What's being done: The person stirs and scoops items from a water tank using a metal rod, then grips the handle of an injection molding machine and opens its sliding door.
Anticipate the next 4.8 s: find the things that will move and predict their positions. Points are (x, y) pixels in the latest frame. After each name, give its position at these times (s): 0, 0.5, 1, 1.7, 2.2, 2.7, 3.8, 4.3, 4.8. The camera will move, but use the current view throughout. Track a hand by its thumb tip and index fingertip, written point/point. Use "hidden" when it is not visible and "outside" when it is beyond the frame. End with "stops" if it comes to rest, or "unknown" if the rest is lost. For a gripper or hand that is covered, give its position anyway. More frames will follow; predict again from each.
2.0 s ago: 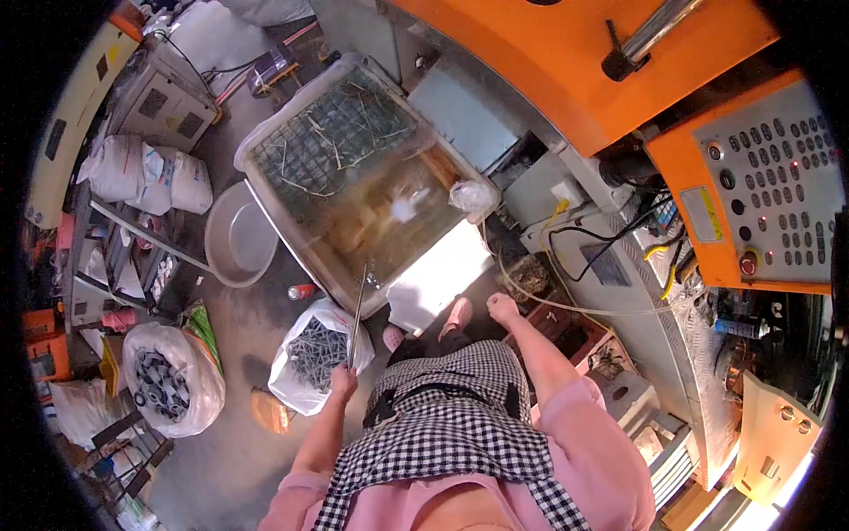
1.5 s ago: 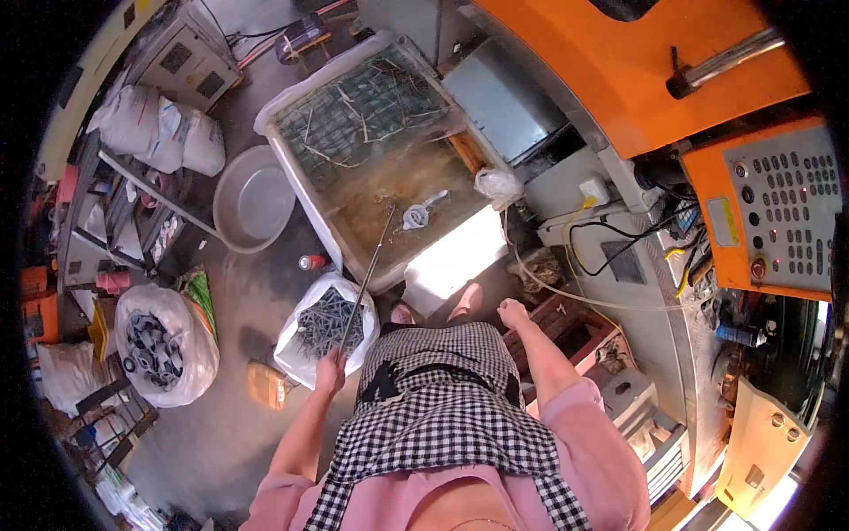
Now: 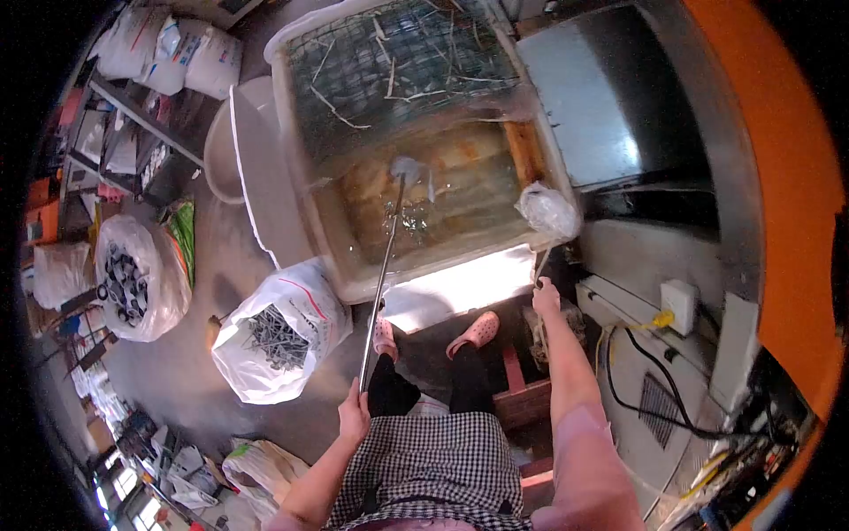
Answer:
long metal rod: (382, 279) (384, 242) (387, 213) (387, 207) (387, 211) (380, 228) (374, 235) (365, 219) (386, 221)
left hand: (365, 394)/(357, 380) (381, 329)/(373, 317) (389, 272)/(381, 263) (391, 262)/(384, 256) (390, 265)/(384, 257) (380, 294)/(373, 283) (364, 340)/(358, 325) (364, 293)/(357, 282) (372, 317)/(366, 302)
right hand: (536, 292)/(542, 281) (526, 268)/(538, 265) (551, 257)/(559, 256) (552, 267)/(556, 268) (545, 284)/(550, 284) (539, 290)/(546, 284) (505, 321)/(513, 314) (505, 323)/(512, 315) (510, 331)/(517, 324)

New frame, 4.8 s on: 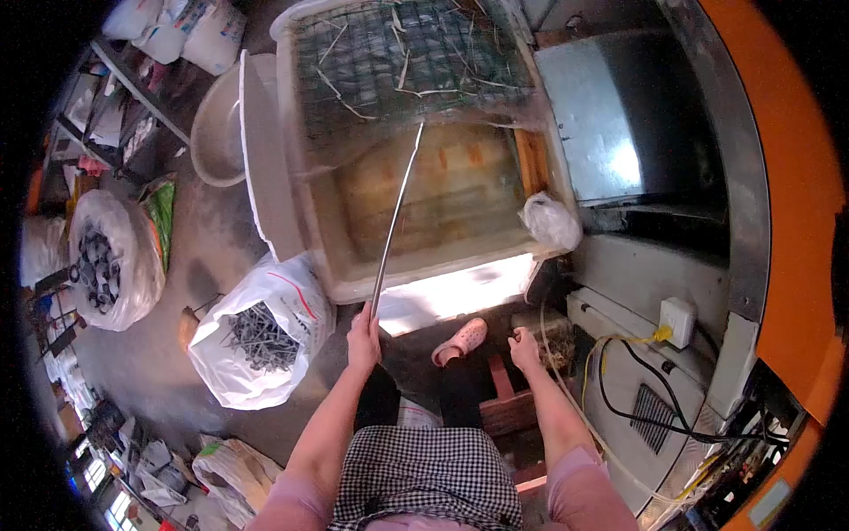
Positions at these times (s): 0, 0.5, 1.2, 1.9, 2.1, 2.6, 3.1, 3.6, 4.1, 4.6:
long metal rod: (395, 219) (393, 211) (284, 357) (279, 388) (289, 391) (308, 385) (301, 379) (294, 374) (264, 387) (258, 383)
left hand: (374, 320)/(368, 304) (377, 297)/(370, 283) (233, 426)/(230, 408) (250, 412)/(250, 402) (263, 416)/(262, 405) (264, 406)/(263, 396) unknown
right hand: (510, 340)/(517, 333) (513, 348)/(520, 340) (511, 425)/(513, 422) (490, 476)/(493, 476) (493, 478)/(497, 477) (504, 483)/(500, 480) (503, 474)/(505, 472) (500, 477)/(500, 472) (469, 488)/(476, 487) (489, 481)/(490, 480)

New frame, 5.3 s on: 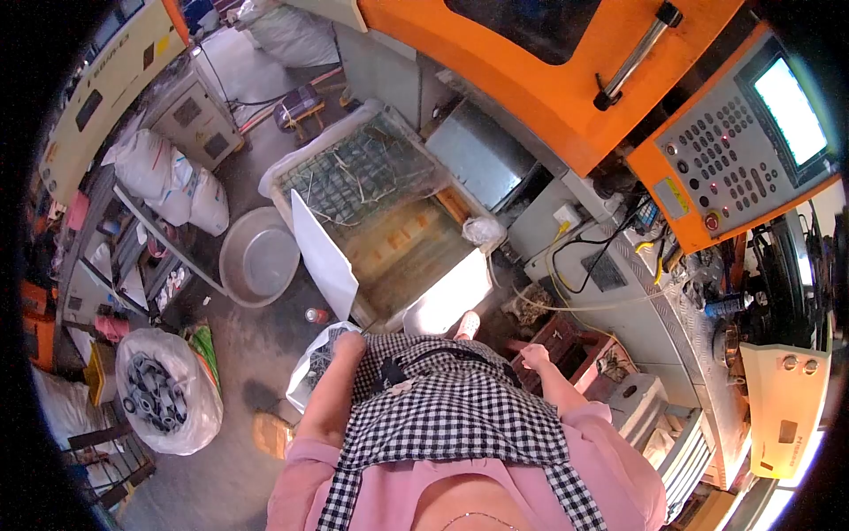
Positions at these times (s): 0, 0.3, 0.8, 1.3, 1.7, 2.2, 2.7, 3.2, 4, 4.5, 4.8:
right hand: (524, 357)/(520, 354) (519, 346)/(520, 348) (525, 346)/(535, 349) (543, 335)/(548, 341) (605, 165)/(625, 146) (624, 45)/(642, 57) (625, 48)/(641, 59) stops

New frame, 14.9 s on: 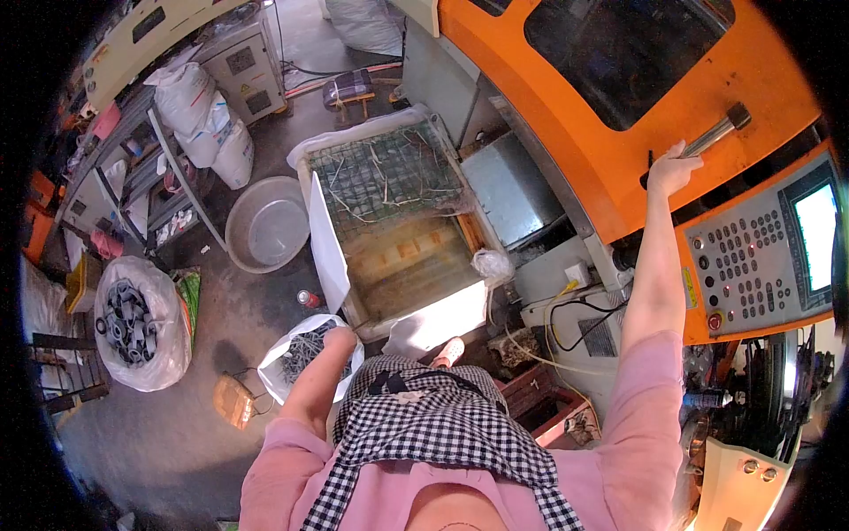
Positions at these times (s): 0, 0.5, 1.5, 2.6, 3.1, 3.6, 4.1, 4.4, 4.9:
long metal rod: hidden hidden (406, 283) (408, 294) (414, 294) (388, 279) (361, 269) (354, 264) (355, 285)
gray molded plastic part: hidden hidden hidden (454, 246) (441, 251) (410, 235) hidden hidden hidden
left hand: (349, 337)/(346, 339) (345, 339)/(342, 340) (371, 329)/(370, 327) (373, 348)/(373, 342) (389, 338)/(385, 338) (371, 330)/(368, 328) (362, 314)/(360, 317) (356, 301)/(355, 301) (359, 340)/(356, 338)

